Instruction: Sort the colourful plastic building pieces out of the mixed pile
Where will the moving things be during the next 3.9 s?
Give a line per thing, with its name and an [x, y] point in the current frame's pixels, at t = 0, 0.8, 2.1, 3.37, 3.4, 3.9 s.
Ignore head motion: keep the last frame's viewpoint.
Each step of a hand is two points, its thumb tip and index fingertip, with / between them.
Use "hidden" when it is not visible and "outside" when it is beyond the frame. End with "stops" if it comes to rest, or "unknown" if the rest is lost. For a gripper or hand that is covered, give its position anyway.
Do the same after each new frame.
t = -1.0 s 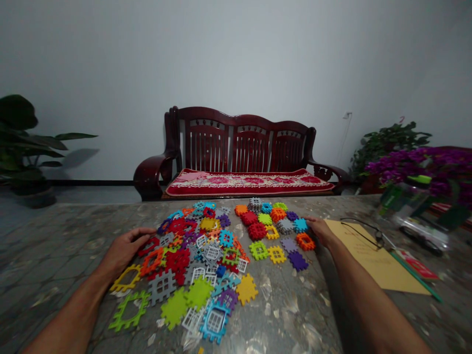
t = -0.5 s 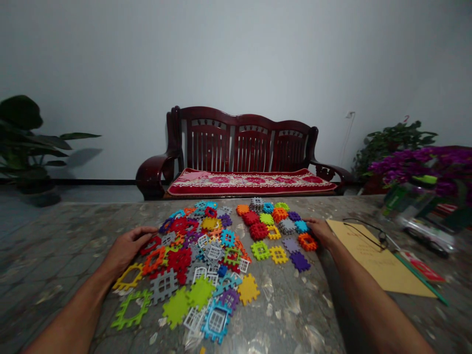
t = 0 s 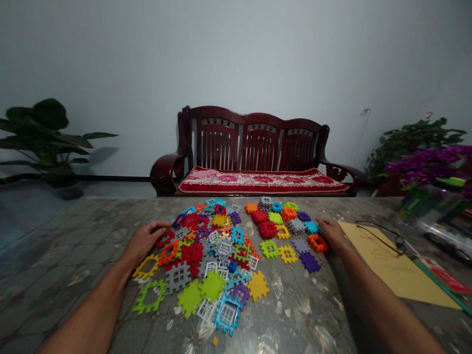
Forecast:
light blue open frame piece: [228, 314] [228, 314] [221, 299] [200, 273] stops
left hand: [169, 229]/[170, 227] [169, 230]/[172, 228] [169, 230]/[172, 228] [176, 230]/[181, 219] [176, 230]/[181, 220] [175, 229]/[181, 228]
right hand: [319, 220]/[316, 219] [237, 244]/[231, 238] [238, 286]/[224, 284] [208, 206]/[207, 208] [209, 207]/[207, 208] [217, 216]/[208, 205]

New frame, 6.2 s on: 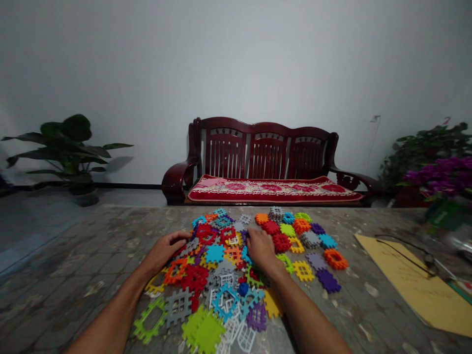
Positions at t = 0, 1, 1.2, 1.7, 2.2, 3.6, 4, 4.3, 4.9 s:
purple lattice building piece: hidden [248, 229] [243, 238] [241, 241] [240, 239] [317, 226] stops
right hand: [250, 239]/[247, 233] [255, 228]/[252, 216] [250, 232]/[247, 222] [244, 251]/[238, 233] [245, 247]/[238, 227] [319, 229]/[312, 215] unknown

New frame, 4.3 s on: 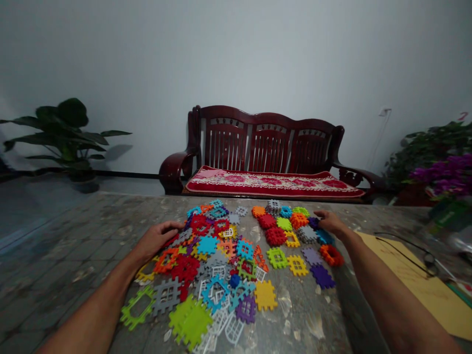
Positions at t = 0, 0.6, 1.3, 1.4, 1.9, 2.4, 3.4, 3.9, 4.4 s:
light blue open frame piece: [216, 293] [216, 293] [216, 293] [216, 293] [216, 293] [216, 293] [216, 293] [216, 293] [222, 279]
light blue solid square piece: [207, 245] [207, 245] [207, 245] [207, 245] [207, 245] [207, 245] [217, 240] [222, 235] [225, 230]
right hand: [319, 224]/[313, 214] [246, 241]/[240, 231] [243, 238]/[241, 239] [242, 237]/[241, 239] [243, 224]/[245, 225] [236, 239]/[230, 231] [227, 243]/[219, 235] [234, 236]/[228, 228] [225, 255]/[220, 243]

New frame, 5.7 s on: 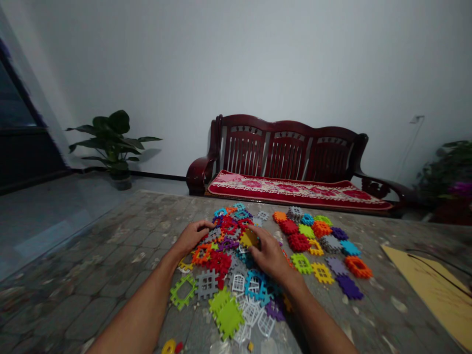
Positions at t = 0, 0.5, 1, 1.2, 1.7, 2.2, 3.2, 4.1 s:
light blue open frame piece: [256, 285] [256, 285] [256, 285] [256, 285] [256, 285] [256, 285] [257, 249] [257, 247]
yellow solid square piece: [249, 239] [247, 256] [254, 258] stops
right hand: [255, 249]/[247, 227] [251, 253]/[245, 235] [258, 245]/[250, 243] [249, 246]/[244, 238] [250, 249]/[244, 241] [258, 252]/[252, 250] [267, 241]/[265, 237] [252, 256]/[256, 247]

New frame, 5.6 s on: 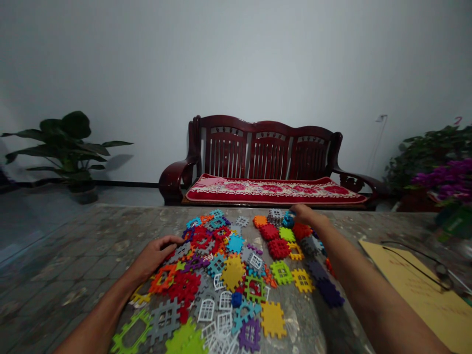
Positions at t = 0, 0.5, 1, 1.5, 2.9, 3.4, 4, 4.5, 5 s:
yellow solid square piece: [233, 272] [233, 272] [233, 272] [233, 272] [230, 272] [209, 273] [206, 287] stops
left hand: [181, 245]/[183, 245] [181, 245]/[183, 245] [182, 245]/[182, 245] [180, 246]/[182, 245] [177, 248]/[182, 246] [178, 248]/[183, 246] [178, 247]/[182, 246] [180, 240]/[184, 241] [192, 247]/[196, 241]
right hand: [296, 221]/[290, 217] [295, 222]/[286, 218] [300, 221]/[292, 215] [305, 223]/[301, 219] [237, 276]/[233, 262] [225, 262]/[222, 255] [244, 253]/[241, 242] [243, 251]/[236, 246] [238, 256]/[232, 254]

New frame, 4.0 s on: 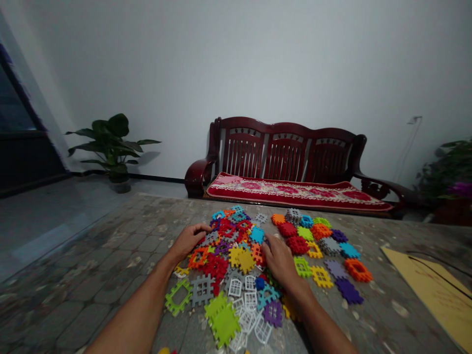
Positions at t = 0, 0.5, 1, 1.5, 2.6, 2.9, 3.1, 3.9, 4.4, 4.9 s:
red lattice building piece: [226, 227] [226, 227] [226, 227] [226, 227] [225, 223] [224, 222] [235, 229] [260, 239] stops
left hand: [209, 233]/[211, 233] [211, 227]/[213, 229] [220, 234]/[223, 230] [221, 236]/[223, 234] [221, 225]/[222, 227] [222, 212]/[222, 218] [234, 217]/[231, 222] [259, 231]/[255, 233] [262, 235]/[261, 234] [248, 229]/[248, 227]
right hand: [265, 244]/[262, 236] [265, 242]/[258, 237] [261, 247]/[254, 244] [261, 246]/[255, 244] [262, 247]/[255, 245] [263, 246]/[256, 243] [262, 245]/[256, 240] [255, 246]/[258, 227] [260, 246]/[257, 228] [266, 243]/[266, 222]

